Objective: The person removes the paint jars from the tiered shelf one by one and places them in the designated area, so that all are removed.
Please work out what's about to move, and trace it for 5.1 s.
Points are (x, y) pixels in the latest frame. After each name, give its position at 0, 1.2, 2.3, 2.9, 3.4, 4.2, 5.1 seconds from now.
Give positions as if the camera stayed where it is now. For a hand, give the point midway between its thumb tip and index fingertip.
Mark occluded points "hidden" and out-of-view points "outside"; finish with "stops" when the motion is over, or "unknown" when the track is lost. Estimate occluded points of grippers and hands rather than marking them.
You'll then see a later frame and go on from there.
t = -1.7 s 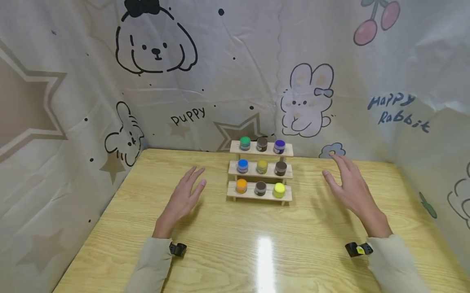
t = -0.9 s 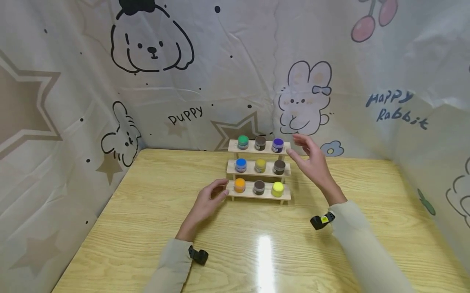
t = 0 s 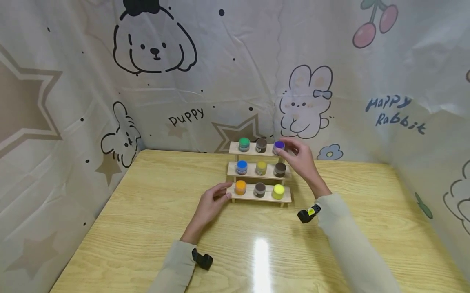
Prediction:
purple-lidded paint jar: (278, 147) (308, 160) (311, 175) stops
right hand: (277, 145) (307, 158) (309, 172) (307, 174) (310, 171) (301, 158) (265, 141)

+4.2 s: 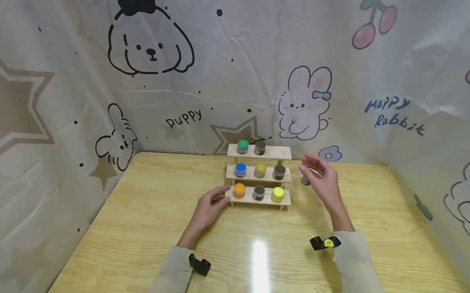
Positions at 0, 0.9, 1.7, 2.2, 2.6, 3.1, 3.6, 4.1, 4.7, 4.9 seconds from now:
brown-lidded paint jar: (260, 147) (260, 147) (259, 147) (262, 146) (272, 144) (288, 153) (305, 161) (319, 166) (328, 173) (329, 176)
right hand: (301, 160) (264, 142) (257, 146) (260, 144) (270, 144) (286, 150) (302, 159) (315, 163) (325, 171) (326, 173)

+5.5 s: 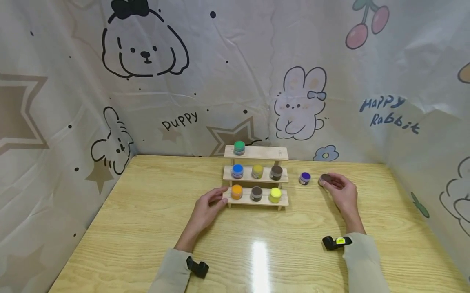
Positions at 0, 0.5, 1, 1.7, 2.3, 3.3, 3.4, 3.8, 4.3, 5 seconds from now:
green-lidded paint jar: (239, 147) (239, 147) (239, 147) (239, 147) (239, 147) (239, 147) (239, 148) (239, 147) (240, 148) (259, 150)
right hand: (323, 176) (324, 174) (327, 166) (301, 163) (276, 152) (243, 144) (242, 144) (239, 145) (240, 147) (258, 149)

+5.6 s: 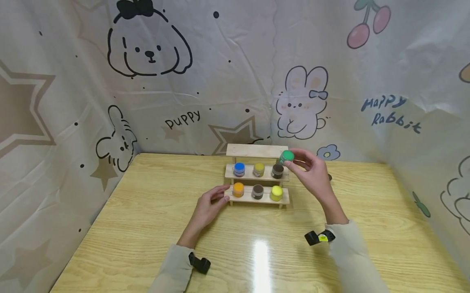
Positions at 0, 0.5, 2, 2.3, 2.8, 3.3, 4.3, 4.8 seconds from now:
green-lidded paint jar: (286, 158) (310, 162) (348, 177) (349, 180) stops
right hand: (286, 157) (308, 161) (346, 175) (346, 178) (345, 179) (348, 177) (322, 163) (296, 166)

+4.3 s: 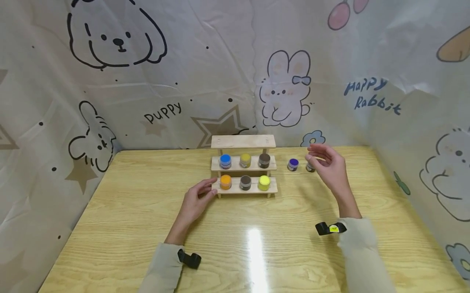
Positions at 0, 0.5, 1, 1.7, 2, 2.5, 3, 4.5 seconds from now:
dark brown-lidded paint jar: (264, 160) (264, 160) (264, 160) (264, 161) (267, 162) (283, 166) (292, 170) (294, 178)
right hand: (307, 151) (282, 156) (264, 157) (262, 159) (264, 160) (281, 164) (290, 168) (293, 173)

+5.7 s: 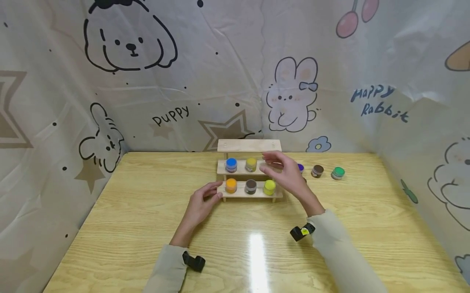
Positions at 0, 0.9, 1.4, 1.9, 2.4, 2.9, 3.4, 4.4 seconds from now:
mustard-yellow-lidded paint jar: (251, 164) (252, 164) (264, 165) (281, 167) (301, 169) (315, 171) (322, 178) (320, 185)
right hand: (261, 161) (250, 162) (262, 164) (279, 165) (299, 166) (313, 168) (320, 175) (318, 181)

